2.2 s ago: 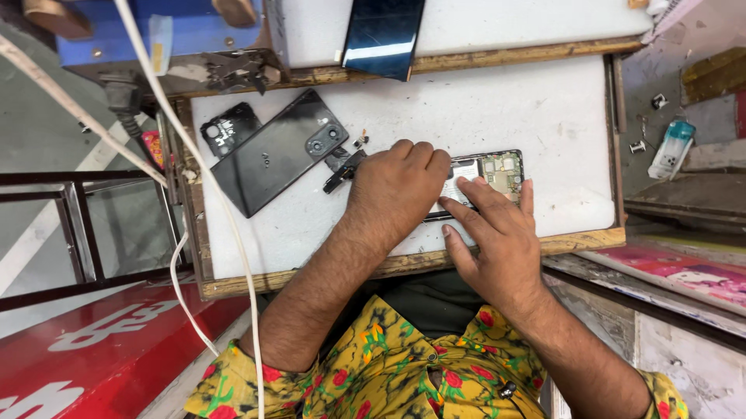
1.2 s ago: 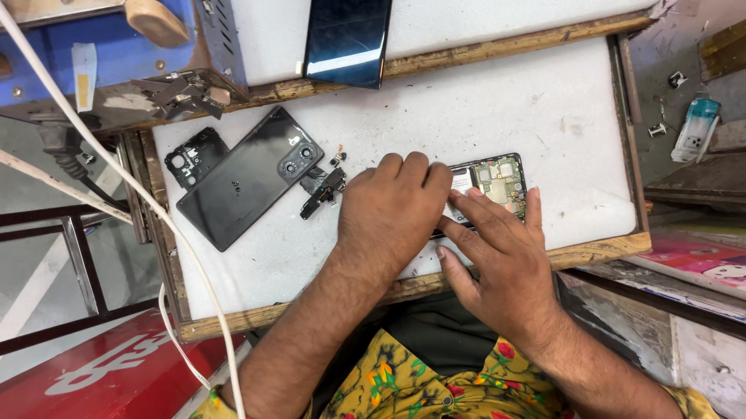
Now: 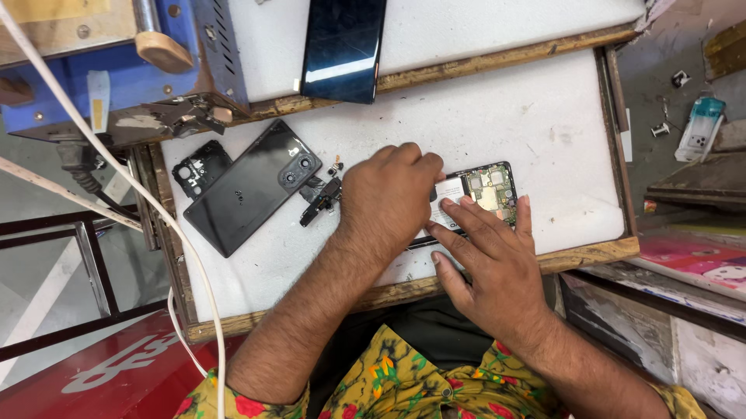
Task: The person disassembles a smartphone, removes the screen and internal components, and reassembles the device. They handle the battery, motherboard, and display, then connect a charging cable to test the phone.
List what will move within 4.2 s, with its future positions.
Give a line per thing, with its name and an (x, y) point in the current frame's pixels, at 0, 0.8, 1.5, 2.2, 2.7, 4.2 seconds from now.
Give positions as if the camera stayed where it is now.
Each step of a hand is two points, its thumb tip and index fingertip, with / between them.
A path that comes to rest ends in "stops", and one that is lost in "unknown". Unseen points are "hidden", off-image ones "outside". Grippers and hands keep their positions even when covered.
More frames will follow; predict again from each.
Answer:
left hand: (434, 181)/(432, 172) (413, 208)/(416, 193) (415, 196)/(413, 185) (403, 194)/(419, 181) (420, 189)/(417, 179) (405, 266)/(398, 242)
right hand: (435, 257)/(430, 228) (437, 254)/(430, 229) (437, 254)/(431, 231) (438, 256)/(430, 227) (486, 246)/(483, 218) (484, 248)/(477, 224)

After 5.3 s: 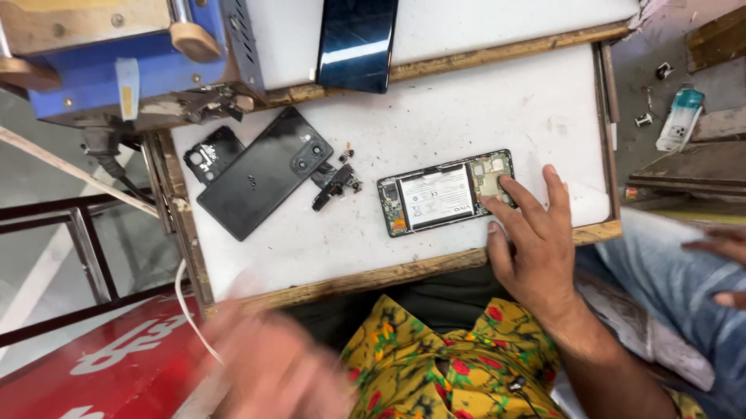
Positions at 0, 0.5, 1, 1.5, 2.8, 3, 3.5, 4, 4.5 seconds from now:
left hand: (368, 319)/(324, 271) (472, 339)/(478, 304) (484, 298)/(466, 276) (421, 230)/(413, 197) (430, 227)/(422, 198) (432, 225)/(424, 196) (329, 220)/(317, 197) (343, 217)/(350, 207) (352, 220)/(361, 210)
right hand: (498, 223)/(485, 196) (489, 220)/(473, 200) (487, 218)/(474, 195) (512, 209)/(507, 180) (483, 217)/(478, 195) (485, 220)/(480, 197) (483, 213)/(478, 190) (480, 215)/(474, 195) (483, 216)/(483, 199)

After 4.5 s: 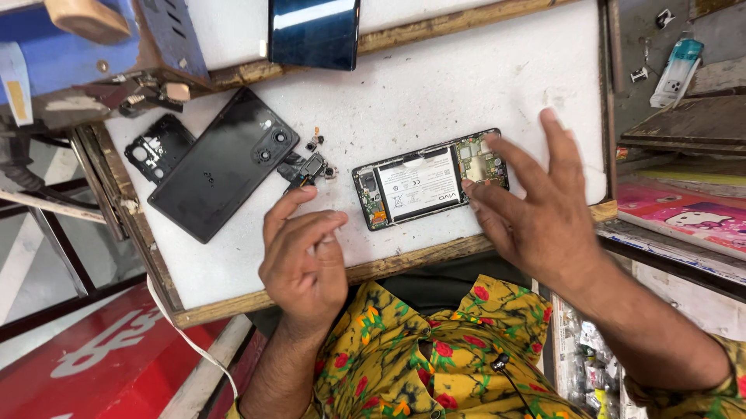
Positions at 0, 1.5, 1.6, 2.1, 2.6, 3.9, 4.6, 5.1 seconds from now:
glossy black display panel: (314, 29) (314, 29) (314, 29) (314, 29) (314, 29) (314, 29) (280, 152) (226, 250)
left hand: (329, 229)/(338, 219) (406, 230)/(410, 193) (382, 228)/(383, 204) (377, 229)/(382, 212) (340, 237)/(342, 224) (306, 149)/(272, 104) (242, 244)/(216, 187) (198, 311)/(124, 312)
right hand: (475, 212)/(474, 194) (503, 199)/(475, 181) (500, 203)/(472, 186) (491, 201)/(470, 188) (497, 207)/(473, 196) (449, 230)/(433, 159) (481, 175)/(470, 119) (457, 204)/(449, 134)

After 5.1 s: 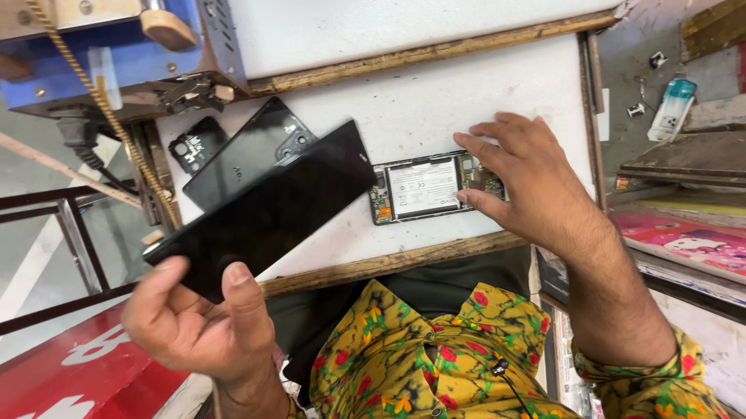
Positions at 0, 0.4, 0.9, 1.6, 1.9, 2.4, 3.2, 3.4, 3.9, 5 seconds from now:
opened phone body with battery and motherboard: (434, 186) (419, 195) (456, 136) (461, 154) (457, 157) (455, 164) (465, 124) (444, 142) (415, 158) (436, 156)
glossy black display panel: (268, 209) (261, 262) (358, 205) (391, 174) (389, 180) (391, 180) (433, 180) (421, 193) (421, 217) (446, 214)
gold braided charging cable: (163, 196) (163, 196) (163, 196) (163, 196) (163, 196) (163, 196) (128, 262) (141, 266) (182, 271) (239, 246)
left hand: (235, 266)/(171, 263) (224, 269)/(203, 261) (338, 181)/(331, 163) (378, 150)/(376, 136) (377, 160)/(375, 148) (379, 166)/(377, 151) (253, 244)/(249, 220) (252, 244)/(255, 225) (345, 232)/(338, 212) (370, 216)/(360, 196)
right hand: (461, 198)/(456, 135) (410, 217)/(375, 152) (473, 127)/(484, 71) (460, 138)/(470, 112) (452, 139)/(470, 117) (450, 133)/(471, 120) (414, 117)/(394, 95) (388, 139)/(365, 106) (394, 175)/(349, 139) (492, 186)/(477, 159)

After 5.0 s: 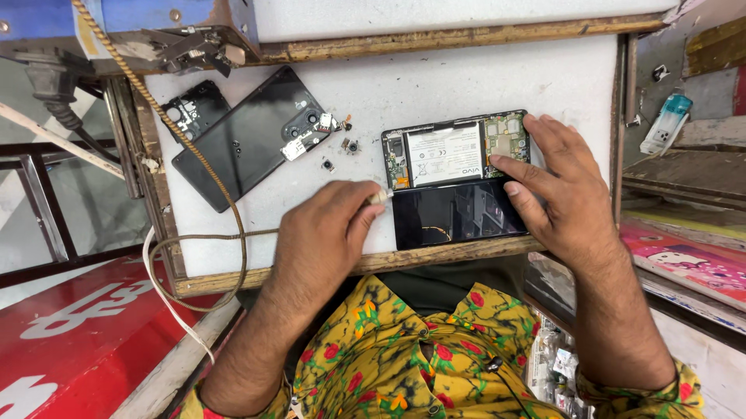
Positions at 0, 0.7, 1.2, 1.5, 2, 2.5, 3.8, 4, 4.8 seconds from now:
gold braided charging cable: (241, 235) (236, 222) (242, 217) stops
left hand: (380, 210)/(371, 187) (367, 181)/(368, 163) (369, 179)/(376, 163) (364, 176)/(377, 162) (363, 188)/(371, 167) (367, 216)/(391, 183) (381, 210)/(397, 180) stops
right hand: (508, 188)/(497, 158) (508, 187)/(496, 163) (528, 180)/(511, 157) (520, 195)/(501, 168) (510, 188)/(498, 165) (508, 193)/(495, 166) stops

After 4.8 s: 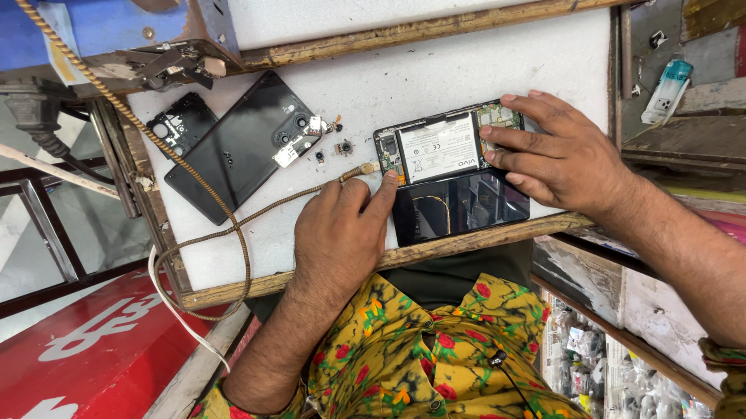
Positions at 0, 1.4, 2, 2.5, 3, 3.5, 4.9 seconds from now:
left hand: (381, 208)/(392, 176) (382, 206)/(394, 175) (381, 207)/(392, 175) (379, 209)/(391, 176) (377, 209)/(391, 176) (382, 210)/(390, 177) (437, 153)/(448, 104)
right hand: (506, 182)/(493, 156) (503, 182)/(493, 156) (501, 181)/(491, 157) (502, 181)/(489, 157) (505, 179)/(495, 159) (500, 179)/(491, 156) (486, 138)/(480, 95)

